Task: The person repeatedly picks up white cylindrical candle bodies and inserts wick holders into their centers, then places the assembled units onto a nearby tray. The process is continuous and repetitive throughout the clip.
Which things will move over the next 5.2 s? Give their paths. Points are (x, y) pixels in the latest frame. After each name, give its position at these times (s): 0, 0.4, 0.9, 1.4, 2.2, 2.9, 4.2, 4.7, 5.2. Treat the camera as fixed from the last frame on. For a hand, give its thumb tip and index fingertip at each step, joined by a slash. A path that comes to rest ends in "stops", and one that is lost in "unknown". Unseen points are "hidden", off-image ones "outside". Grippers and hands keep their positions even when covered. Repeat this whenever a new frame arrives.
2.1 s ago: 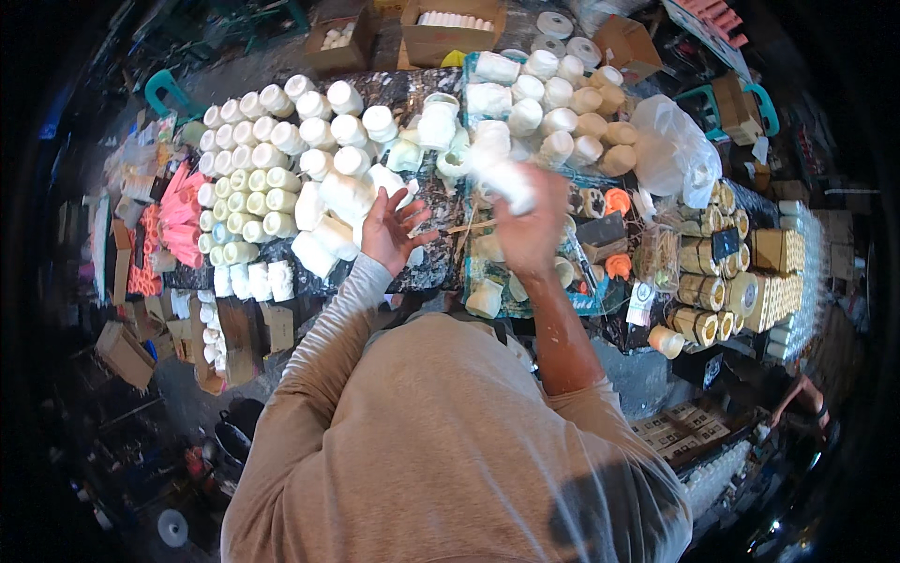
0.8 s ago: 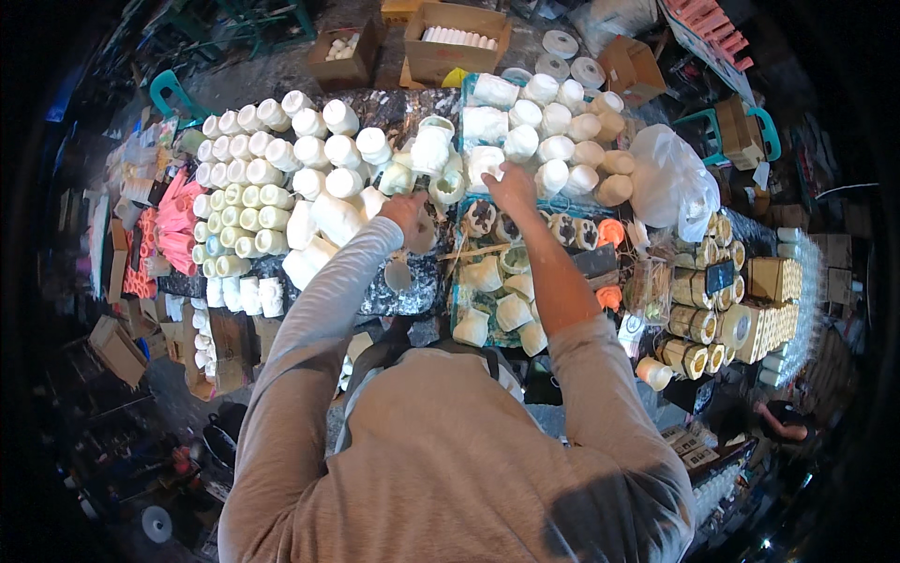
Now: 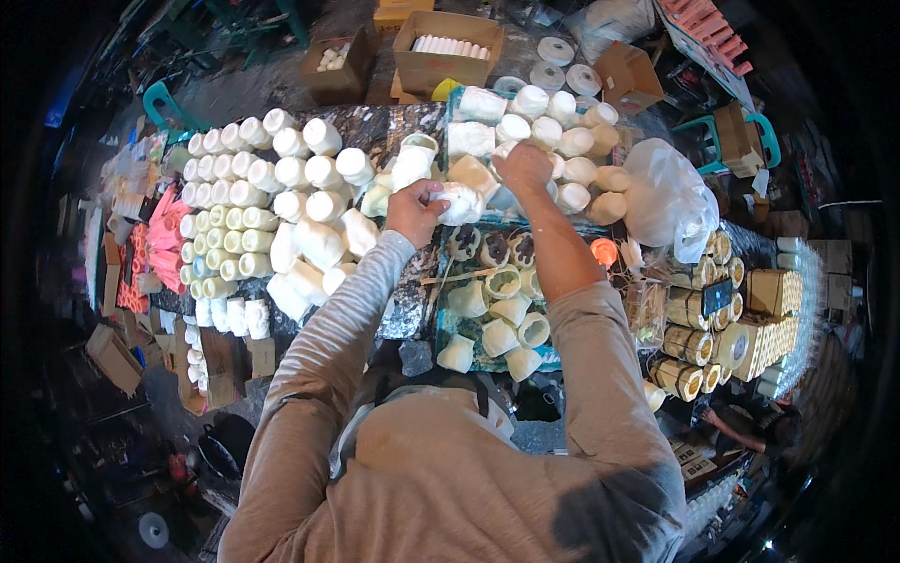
white rubber candle mold: (457, 204) (478, 201) (480, 181) (472, 182) stops
cream rubber candle mold: (509, 152) (528, 141) (575, 228) (521, 297) (434, 351) (387, 312) (376, 304) (378, 311) (376, 320)
small white molded candle: hidden hidden hidden (383, 299) (404, 240) (409, 235) stops
left hand: (444, 205)/(437, 192) (461, 195)/(458, 185) (469, 187)/(471, 169) (393, 314)/(372, 282) (388, 244)/(402, 216) (372, 301)/(379, 294) (358, 283)/(365, 279) (361, 298)/(364, 296) (373, 309)/(372, 298)
right hand: (497, 163)/(522, 152) (515, 155)/(549, 137) (573, 240)/(598, 222) (526, 307)/(546, 289) (412, 348)/(434, 317) (374, 326)/(387, 293) (381, 303)/(386, 297) (388, 307)/(389, 301) (393, 308)/(395, 299)

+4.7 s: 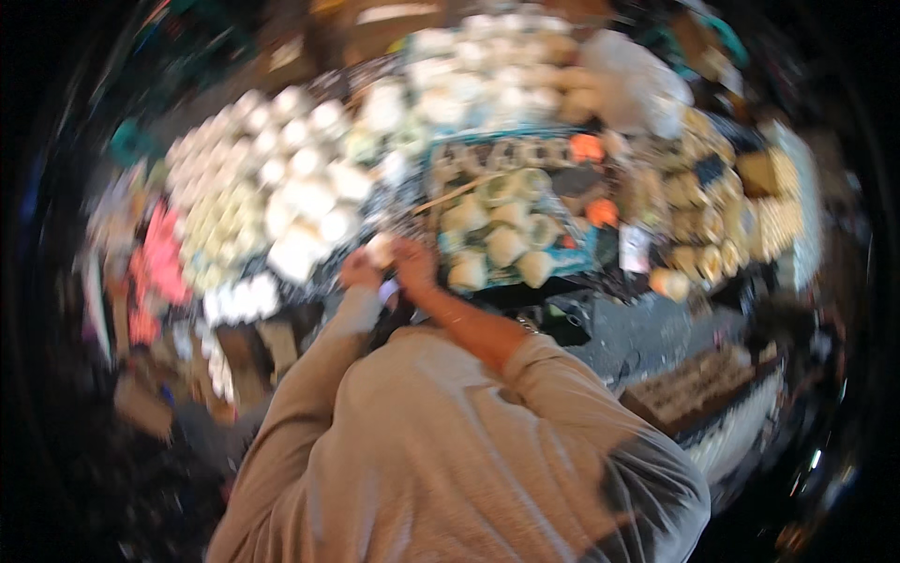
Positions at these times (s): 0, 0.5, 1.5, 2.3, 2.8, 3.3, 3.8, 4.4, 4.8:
cream rubber candle mold: (381, 251) (385, 254) (385, 253) (398, 253) (397, 259) (397, 256) (396, 256) (401, 258) (386, 267)
left hand: (363, 249)/(365, 249) (376, 252)/(373, 244) (372, 253)/(368, 254) (375, 253)/(377, 262) (400, 266)/(383, 254) (389, 260)/(387, 261) (375, 256)/(378, 263) (378, 266)/(378, 265) (390, 293)/(350, 254)
right hand: (390, 249)/(390, 244) (395, 244)/(396, 237) (396, 239)/(403, 242) (415, 239)/(418, 240) (395, 245)/(401, 247) (402, 241)/(411, 245) (408, 244)/(410, 249) (410, 237)/(417, 245) (402, 243)/(403, 252)

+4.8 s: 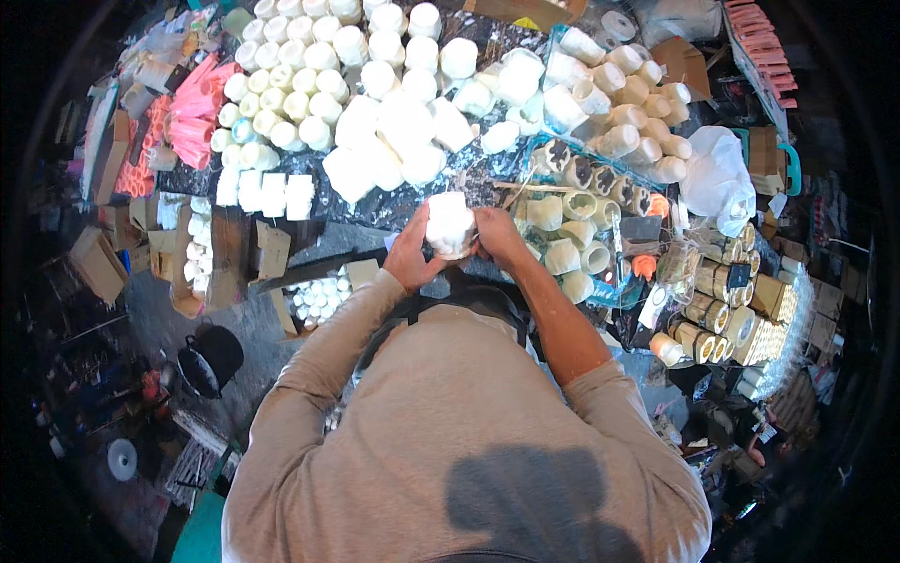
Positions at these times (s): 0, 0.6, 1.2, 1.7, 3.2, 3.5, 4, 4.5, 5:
cream rubber candle mold: (450, 225) (450, 220) (449, 233) (444, 207) (431, 220) (444, 233) (452, 254) (468, 231) (467, 219)
white molded figure candle: hidden hidden hidden hidden (442, 195) (457, 207) (456, 223) (479, 214) hidden
left hand: (447, 253)/(426, 197) (444, 257)/(425, 209) (451, 264)/(430, 232) (442, 237)/(439, 188) (422, 247)/(415, 213) (433, 261)/(424, 228) (446, 281)/(437, 237) (464, 240)/(435, 233) (461, 236)/(452, 216)
right hand: (473, 210)/(466, 217) (452, 253)/(473, 213) (453, 257)/(469, 221) (443, 234)/(465, 196) (429, 253)/(452, 218) (440, 264)/(453, 240) (452, 277)/(463, 257) (464, 244)/(481, 233) (473, 226)/(475, 220)

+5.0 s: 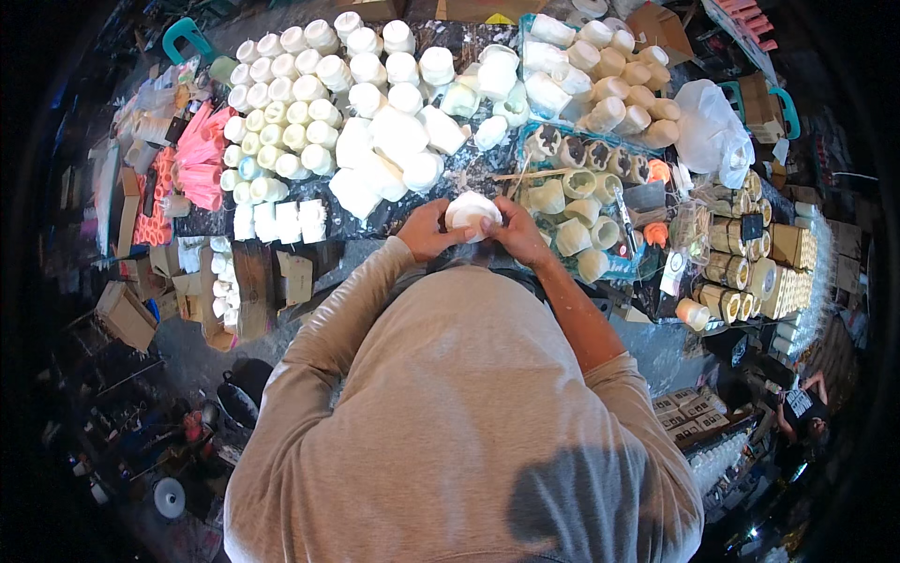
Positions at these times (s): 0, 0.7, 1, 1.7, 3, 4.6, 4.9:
cream rubber candle mold: (472, 215) (464, 190) (472, 198) (484, 217) (485, 194) (495, 186) (476, 221)
left hand: (468, 232)/(459, 216) (460, 206)/(448, 204) (463, 212)/(459, 203) (468, 237)/(463, 201) (469, 172)/(475, 173) (490, 195)/(481, 165) (468, 222)/(470, 203)
right hand: (479, 221)/(480, 215) (473, 211)/(480, 205) (470, 210)/(486, 186) (489, 214)/(485, 202) (497, 191)/(480, 179) (522, 161)/(520, 155) (572, 98)/(577, 90)

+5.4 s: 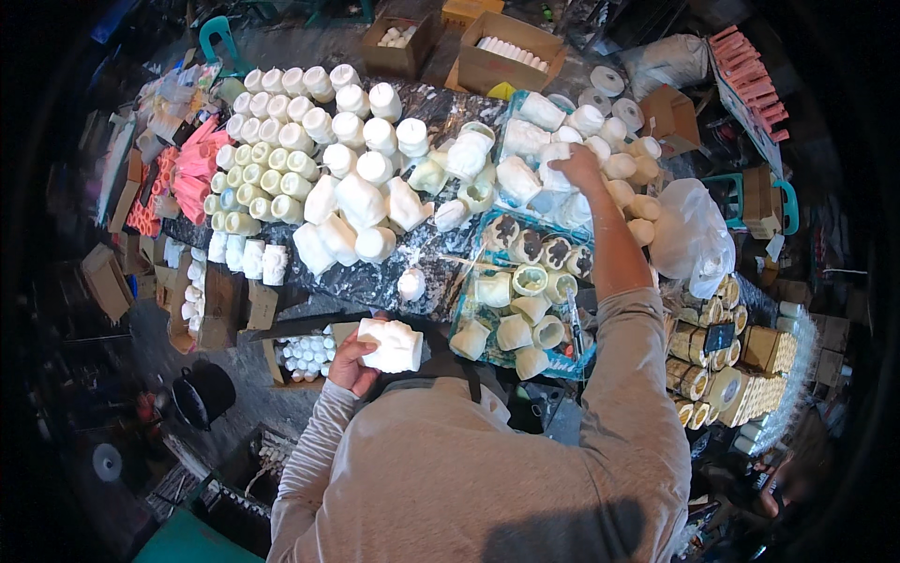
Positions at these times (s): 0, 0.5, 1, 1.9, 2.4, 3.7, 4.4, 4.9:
cream rubber candle mold: (390, 345) (395, 341) (394, 340) (394, 325) (518, 167) (524, 152) stops
white molded figure candle: (411, 284) (411, 284) (411, 284) (411, 284) (411, 284) (303, 294) (307, 264) (295, 268)
left hand: (371, 347)/(385, 320) (380, 343)/(390, 317) (377, 346)/(387, 319) (376, 323)/(381, 300) (411, 263)/(390, 228) (318, 302)/(305, 295) (317, 277)/(301, 266) (307, 296)/(286, 272)
right hand: (549, 167)/(563, 155) (549, 201)/(561, 176) (523, 198)/(526, 179) (515, 195)/(523, 182) (510, 188)/(526, 162) (346, 301)/(335, 278) (330, 268)/(323, 251) (318, 288)/(314, 270)

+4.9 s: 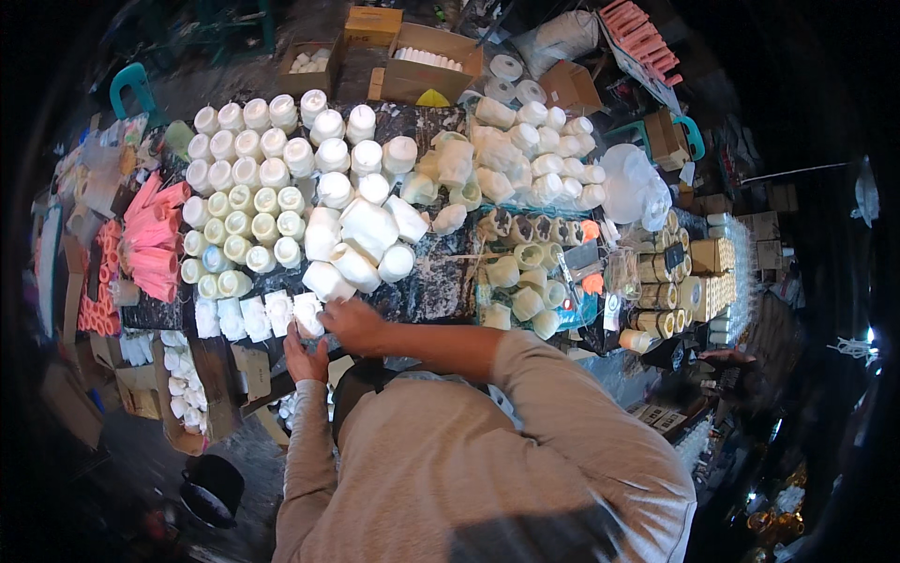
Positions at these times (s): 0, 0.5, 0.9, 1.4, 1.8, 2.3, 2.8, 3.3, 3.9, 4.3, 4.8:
cream rubber candle mold: (546, 139) (522, 136) (531, 133) (450, 278) (419, 289) (419, 293) (418, 299) (418, 300) (421, 299) (412, 306) (411, 300)
left hand: (321, 340)/(290, 323) (346, 390)/(320, 383) (390, 386)/(368, 378) (434, 334)/(407, 304) (421, 299)/(404, 283) (415, 294)/(404, 290) (410, 298)/(406, 292) (410, 301)/(407, 297) (412, 309)/(407, 299) (393, 299)/(388, 306) (396, 303)/(391, 303)
right hand: (340, 326)/(329, 309) (525, 142)/(524, 126) (527, 145)/(535, 122) (454, 287)/(456, 265) (422, 285)/(421, 278) (431, 285)/(426, 283) (425, 297)/(423, 295) (428, 289)/(427, 290) (430, 284)/(423, 290) (421, 292)/(425, 296) (421, 292)/(424, 296)

